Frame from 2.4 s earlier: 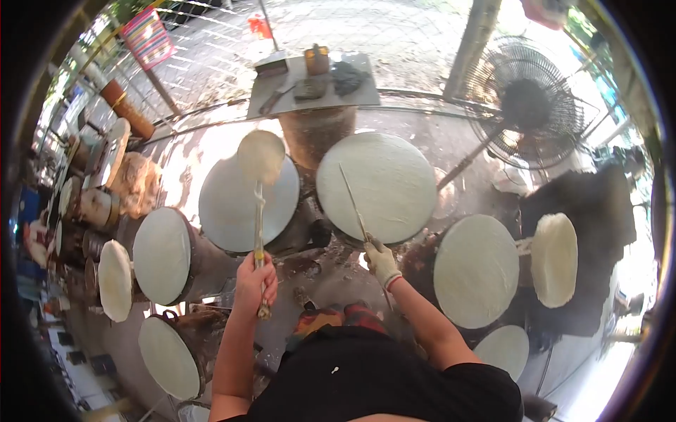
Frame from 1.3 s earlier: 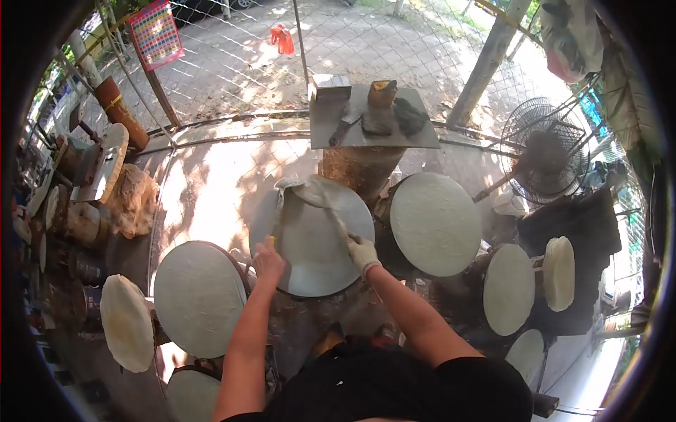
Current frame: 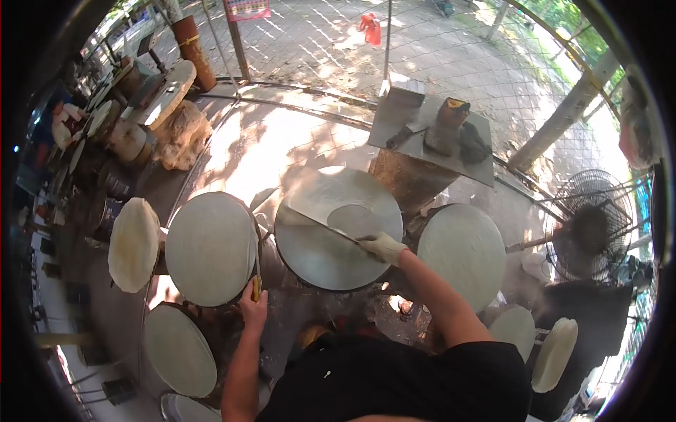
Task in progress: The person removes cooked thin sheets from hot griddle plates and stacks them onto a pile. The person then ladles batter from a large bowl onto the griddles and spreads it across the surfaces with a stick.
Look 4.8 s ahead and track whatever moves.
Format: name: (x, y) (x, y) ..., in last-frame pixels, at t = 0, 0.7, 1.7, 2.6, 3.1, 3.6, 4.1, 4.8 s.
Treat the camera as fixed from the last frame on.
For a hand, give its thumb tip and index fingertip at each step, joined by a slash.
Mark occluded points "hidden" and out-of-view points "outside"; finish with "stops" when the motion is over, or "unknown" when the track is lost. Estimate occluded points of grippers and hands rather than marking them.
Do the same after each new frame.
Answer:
metal ladle with yellow handle: (259, 253) (265, 276) (315, 305) (195, 364) (243, 375) (329, 371) (325, 354) (301, 347)
long flat wooden spreading stick: (336, 231) (339, 244) (377, 239) (314, 314) (358, 307) (400, 295) (407, 261) (400, 270)
left hand: (261, 291)/(252, 278) (291, 319)/(285, 314) (319, 358)/(310, 348) (220, 397)/(225, 392) (267, 410)/(268, 404) (346, 404)/(346, 395) (339, 393)/(339, 384) (310, 387)/(312, 379)
right hand: (360, 241)/(357, 241) (363, 245)/(363, 248) (393, 252)/(390, 254) (309, 328)/(312, 324) (352, 323)/(352, 318) (408, 312)/(407, 310) (413, 280)/(412, 275) (403, 289)/(402, 285)

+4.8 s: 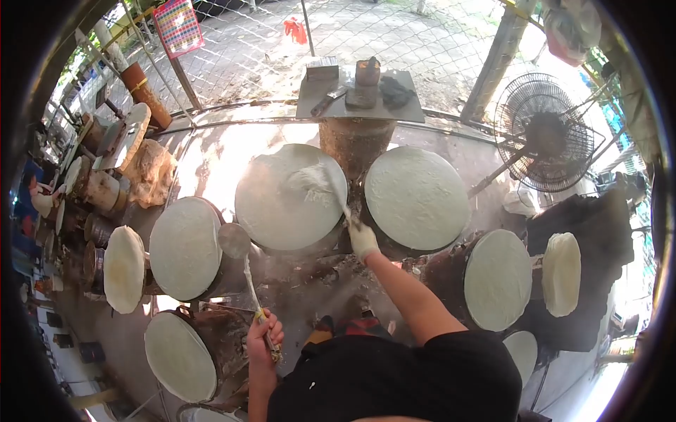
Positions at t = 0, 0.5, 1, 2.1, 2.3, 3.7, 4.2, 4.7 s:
metal ladle with yellow handle: (248, 277) (272, 266) (287, 271) (278, 255) (248, 310) outside (160, 380) (172, 408)
long flat wooden spreading stick: (344, 209) (343, 196) (322, 208) (316, 241) (319, 217) (145, 294) (183, 213) (137, 227)
thin round cooked sheet: (180, 357) (180, 357) (180, 357) (180, 357) (180, 357) (168, 334) (180, 253) (161, 263)
thin round cooked sheet: (185, 248) (185, 248) (185, 248) (185, 248) (185, 248) (185, 248) (172, 259) (157, 272)
left hand: (266, 321)/(267, 313) (286, 306)/(288, 301) (296, 298)/(299, 296) (291, 281)/(293, 281) (266, 332)/(268, 332) outside (171, 392)/(171, 387) (183, 416)/(183, 412)
right hand: (351, 226)/(352, 225) (342, 200)/(341, 199) (340, 211)/(338, 212) (333, 242)/(330, 239) (331, 233)/(330, 231) (155, 308)/(156, 306) (185, 221)/(195, 216) (140, 242)/(146, 243)

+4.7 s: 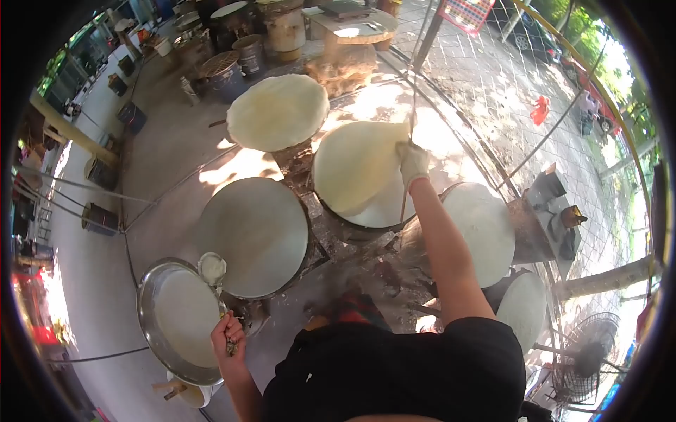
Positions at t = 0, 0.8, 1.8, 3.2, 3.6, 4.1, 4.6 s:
metal ladle with yellow handle: (219, 296) (188, 312) (187, 286) (180, 338) (143, 333) (119, 331) (280, 286)
long flat wooden spreading stick: (411, 132) hidden (306, 128) (180, 325) (166, 331) (140, 314) (354, 280)
thin round cooked sheet: (359, 166) (265, 66) (278, 110) stops
thin round cooked sheet: (362, 174) (260, 69) hidden hidden hidden hidden hidden
left hand: (225, 316)/(230, 312) (194, 323)/(198, 319) (193, 301)/(197, 295) (197, 355)/(198, 358) (156, 343)/(157, 351) (141, 351)/(139, 352) (281, 297)/(271, 306)
right hand: (400, 144)/(397, 149) (245, 34)/(248, 30) (307, 144)/(304, 141) (182, 322)/(196, 323) (165, 329)/(167, 334) (142, 319)/(142, 314) (381, 303)/(375, 289)

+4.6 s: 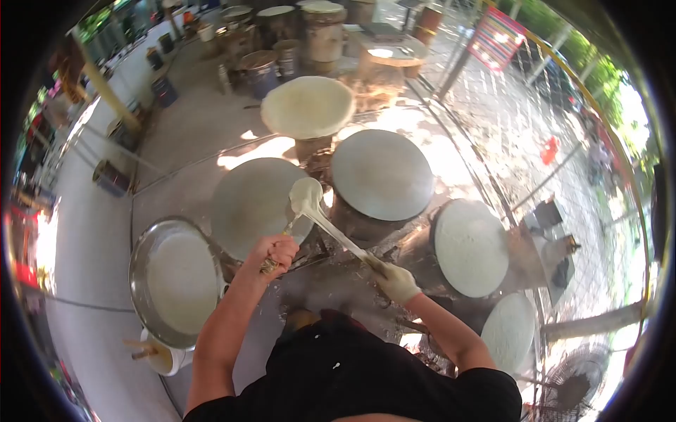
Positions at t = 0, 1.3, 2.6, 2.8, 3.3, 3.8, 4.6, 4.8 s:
metal ladle with yellow handle: (290, 225) (381, 140) (336, 148) (328, 150) (324, 152) (340, 186) (357, 210) (349, 209)
long flat wooden spreading stick: (354, 249) (406, 167) (388, 153) (395, 155) (392, 178) (416, 164) (416, 177) (398, 199)
left hand: (288, 236)/(277, 241) (361, 153)/(360, 151) (303, 172)/(313, 155) (304, 179)/(308, 165) (327, 184)/(326, 187) (339, 219)/(333, 215) (347, 251)/(342, 241) (334, 249)/(329, 238)
right hand: (375, 274)/(372, 262) (402, 179)/(400, 180) (400, 166)/(397, 168) (401, 165)/(402, 167) (409, 186)/(408, 191) (424, 166)/(425, 174) (415, 191)/(414, 196) (414, 212)/(410, 213)

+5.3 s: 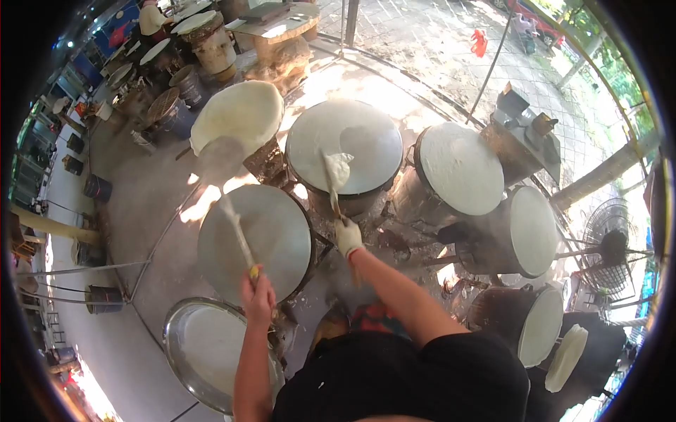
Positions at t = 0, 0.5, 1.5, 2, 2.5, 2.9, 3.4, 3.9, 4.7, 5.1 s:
metal ladle with yellow handle: (233, 218) (218, 288) (370, 221) (339, 223) (342, 219) (373, 205) (353, 180) (361, 161) (261, 228) (225, 232)
long flat wooden spreading stick: (335, 206) (336, 211) (405, 198) (400, 153) (409, 166) (395, 150) (407, 164) (396, 169) (317, 216) (270, 234)
left hand: (261, 276)/(262, 267) (245, 335)/(246, 325) (390, 270)/(390, 261) (354, 274)/(356, 265) (349, 261)/(351, 251) (377, 240)/(382, 235) (368, 201)/(365, 202) (371, 196)/(376, 196) (281, 256)/(275, 253) (231, 267)/(225, 259)
right hand: (334, 219)/(333, 217) (337, 225)/(337, 222) (418, 207)/(416, 207) (403, 162)/(401, 159) (407, 171)/(404, 169) (403, 160)/(399, 159) (419, 179)/(411, 180) (402, 178)/(397, 174) (332, 233)/(327, 222) (281, 246)/(279, 241)

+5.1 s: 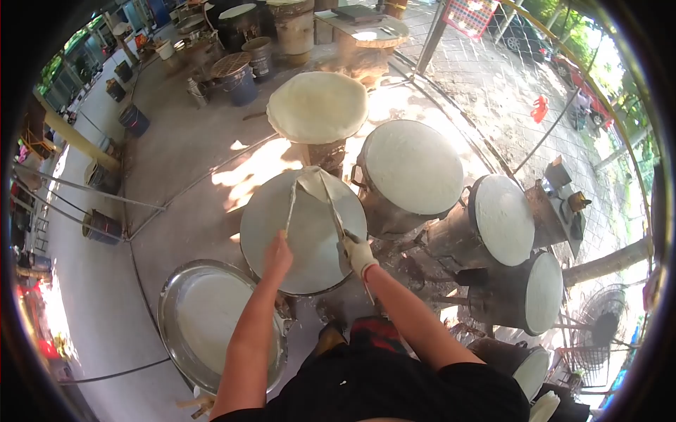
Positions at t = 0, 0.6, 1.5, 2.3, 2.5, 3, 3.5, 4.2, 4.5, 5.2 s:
metal ladle with yellow handle: (290, 208) (257, 218) (234, 266) (237, 296) (260, 291) (304, 313) (305, 324) (224, 401) (232, 411) (305, 375)
long flat wooden spreading stick: (338, 225) (313, 225) (323, 212) (302, 226) (331, 245) (333, 218) (338, 267) (294, 334) (320, 320) (372, 290)
left hand: (285, 244)/(281, 234) (242, 260)/(241, 238) (231, 315)/(225, 295) (272, 324)/(266, 319) (287, 327)/(276, 322) (334, 357)/(322, 349) (325, 368)/(315, 358) outside/(255, 419) outside (335, 403)/(332, 394)
right hand: (346, 239)/(342, 234) (322, 240)/(323, 235) (333, 223)/(332, 218) (313, 226)/(319, 229) (346, 235)/(353, 235) (337, 227)/(341, 228) (362, 264)/(364, 266) (295, 345)/(296, 339) (314, 331)/(312, 328) (386, 303)/(385, 301)

